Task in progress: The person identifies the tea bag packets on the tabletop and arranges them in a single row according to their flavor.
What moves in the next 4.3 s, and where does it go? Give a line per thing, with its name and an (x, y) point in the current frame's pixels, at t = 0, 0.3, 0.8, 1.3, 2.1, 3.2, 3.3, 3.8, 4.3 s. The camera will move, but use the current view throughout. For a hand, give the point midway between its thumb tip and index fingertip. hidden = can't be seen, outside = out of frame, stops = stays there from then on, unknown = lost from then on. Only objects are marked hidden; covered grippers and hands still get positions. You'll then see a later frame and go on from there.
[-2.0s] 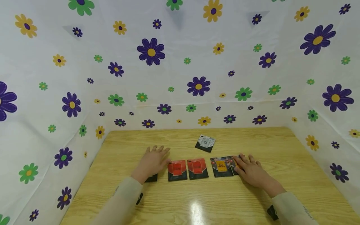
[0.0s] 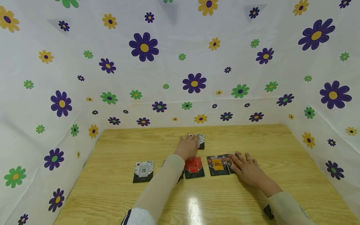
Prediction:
white and black tea bag packet: (197, 142) (195, 142) (188, 142) (178, 144) (169, 146) (155, 147) (154, 147) (148, 148) (142, 150)
left hand: (200, 140) (198, 141) (193, 141) (185, 142) (175, 144) (159, 144) (158, 144) (152, 145) (146, 147)

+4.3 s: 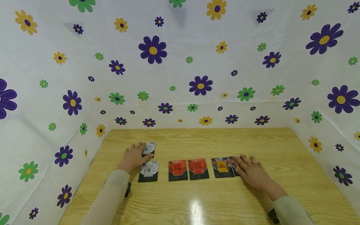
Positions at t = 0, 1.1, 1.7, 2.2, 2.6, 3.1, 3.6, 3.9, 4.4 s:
white and black tea bag packet: (147, 150) hidden (132, 157) (132, 160) (132, 162) (131, 165) (131, 167) stops

